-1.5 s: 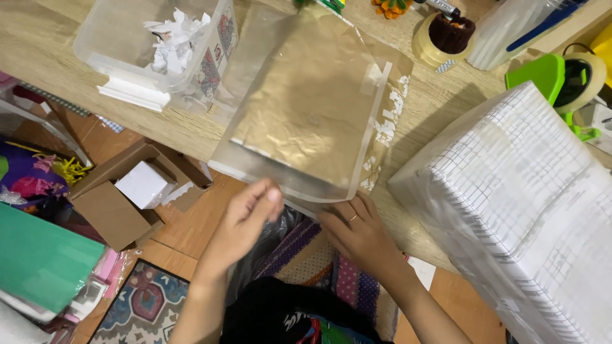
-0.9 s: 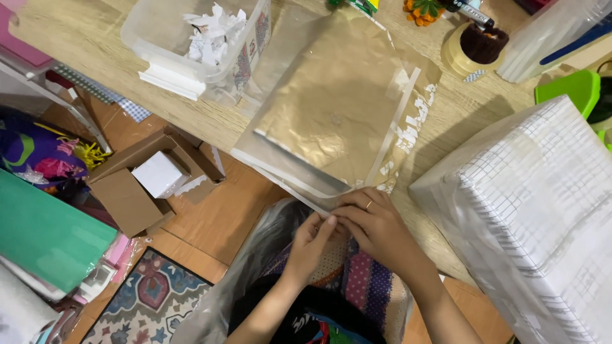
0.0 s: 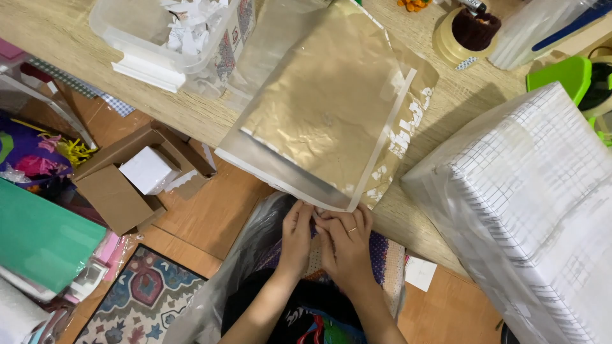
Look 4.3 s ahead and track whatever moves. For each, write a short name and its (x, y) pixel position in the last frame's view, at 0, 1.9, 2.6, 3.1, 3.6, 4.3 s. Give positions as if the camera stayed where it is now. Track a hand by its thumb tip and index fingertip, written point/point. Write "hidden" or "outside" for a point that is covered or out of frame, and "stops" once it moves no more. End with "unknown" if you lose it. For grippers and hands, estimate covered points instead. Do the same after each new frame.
translucent wrapping sheet with taped edges: (320, 122) (321, 108) (331, 104) (321, 110) stops
right hand: (323, 225)/(317, 225) (332, 206)/(323, 202) (334, 204)/(324, 204) (335, 202)/(325, 204) (330, 203)/(322, 202) (322, 200)/(314, 200)

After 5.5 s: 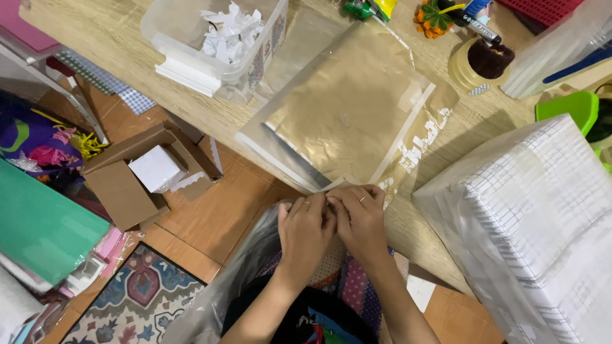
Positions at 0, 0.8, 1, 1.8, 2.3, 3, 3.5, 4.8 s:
translucent wrapping sheet with taped edges: (339, 119) (371, 126) (371, 124) (350, 141) stops
thin tape backing strip: hidden (355, 195) (353, 198) (424, 134) (363, 199) (373, 224) (360, 196) (232, 10)
left hand: (329, 213)/(326, 217) (340, 225)/(336, 236) (340, 225)/(335, 238) (333, 295)/(342, 274) (361, 214)/(361, 199) (378, 226)/(383, 224) (299, 167)/(313, 168) (218, 9)/(228, 23)
right hand: (331, 194)/(326, 195) (382, 170)/(370, 173) (384, 159)/(374, 161) (440, 133)/(421, 130) (383, 207)/(373, 198) (387, 233)/(377, 221) (420, 236)/(416, 205) (399, 258)/(387, 240)

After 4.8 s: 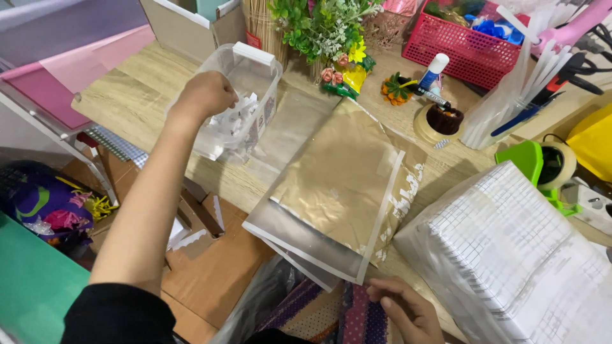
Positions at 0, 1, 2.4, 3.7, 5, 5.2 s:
translucent wrapping sheet with taped edges: (330, 196) (330, 196) (335, 192) (355, 164) (601, 293) (596, 296)
left hand: (224, 99)/(232, 107) (243, 89)/(240, 100) (296, 237)/(313, 167) (312, 203)/(313, 171) (508, 252)/(515, 228) (511, 248)/(512, 215)
right hand: (384, 301)/(372, 284) (388, 298)/(380, 278) (365, 277)/(360, 267) (396, 198)/(389, 197) outside outside

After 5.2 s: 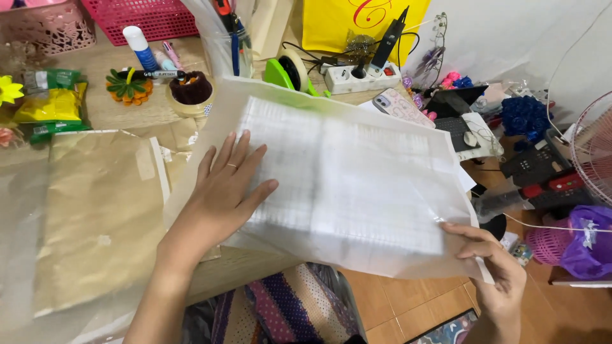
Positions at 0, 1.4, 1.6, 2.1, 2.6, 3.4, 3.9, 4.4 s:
left hand: (272, 184)/(265, 150) (289, 165)/(282, 129) (274, 160)/(261, 128) (260, 172)/(249, 134) (247, 164)/(234, 126) (318, 161)/(319, 129) (280, 140)/(274, 112) (239, 130)/(233, 103)
right hand: (467, 261)/(456, 258) (380, 203)/(379, 163) (384, 190)/(389, 152) (401, 181)/(410, 151) (418, 173)/(426, 148) (388, 159)/(385, 128) (400, 148)/(412, 124) (412, 151)/(423, 126)

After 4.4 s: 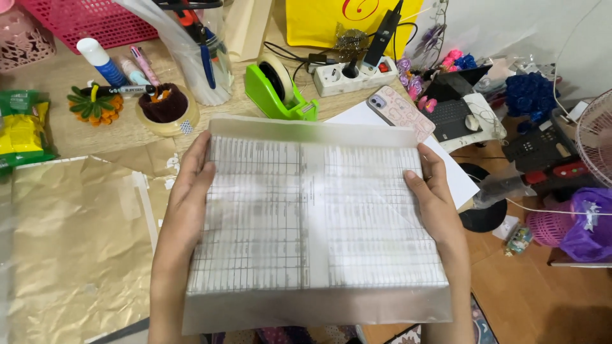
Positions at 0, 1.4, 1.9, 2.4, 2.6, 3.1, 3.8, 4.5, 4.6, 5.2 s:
translucent wrapping sheet with taped edges: (314, 220) (327, 237) (338, 230) (348, 168) (354, 137) (170, 95) (114, 138) (148, 98) (150, 93) (93, 163)
box wrapped in white printed paper: (314, 212) (322, 233) (332, 224) (347, 237) (349, 243) (347, 238) (271, 202) (277, 168) (280, 160) (229, 256)
left hand: (211, 168)/(204, 133) outside/(199, 302) outside/(200, 296) outside/(160, 275) outside/(120, 265) (112, 296)/(179, 209) (217, 281)/(256, 228) (219, 260)/(263, 226) (222, 250)/(269, 223) outside
right hand: (406, 175)/(419, 144) (423, 268)/(412, 246) (426, 284)/(415, 254) (477, 273)/(458, 226) (503, 285)/(478, 224) (533, 296)/(582, 141) (254, 254)/(225, 63) (282, 153)/(261, 36) (287, 153)/(271, 25) (304, 219)/(279, 78)

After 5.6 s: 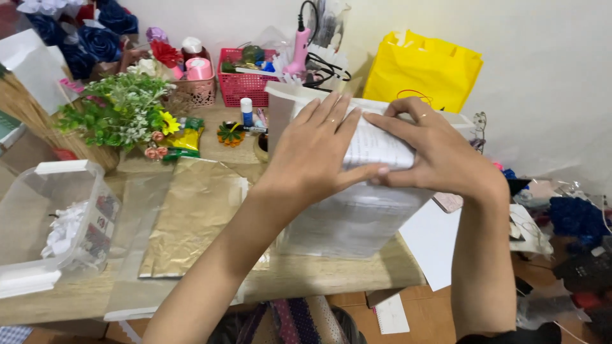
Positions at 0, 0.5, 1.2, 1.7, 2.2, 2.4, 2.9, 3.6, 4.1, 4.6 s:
translucent wrapping sheet with taped edges: (282, 119) (268, 102) (305, 95) (304, 96) (300, 94) (298, 93) (301, 94) (302, 98) (275, 100) (298, 101)
box wrapped in white printed paper: (359, 186) (329, 177) (315, 161) (319, 162) (316, 159) (316, 158) (317, 159) (326, 162) (321, 156) (324, 157)
left hand: (384, 170)/(356, 106) (329, 169)/(309, 103) (322, 177)/(302, 106) (318, 175)/(298, 108) (319, 174)/(298, 108) (320, 175)/(298, 107) (320, 174)/(298, 108) (323, 177)/(301, 108) (323, 178)/(296, 107) (325, 189)/(304, 110)
right hand: (376, 181)/(364, 117) (343, 163)/(320, 106) (334, 167)/(338, 105) (419, 115)/(412, 111) (381, 148)/(377, 142) (382, 154)/(378, 149) (398, 169)/(395, 167) (421, 104)/(423, 108) (313, 105)/(316, 111) (350, 109)/(335, 67)

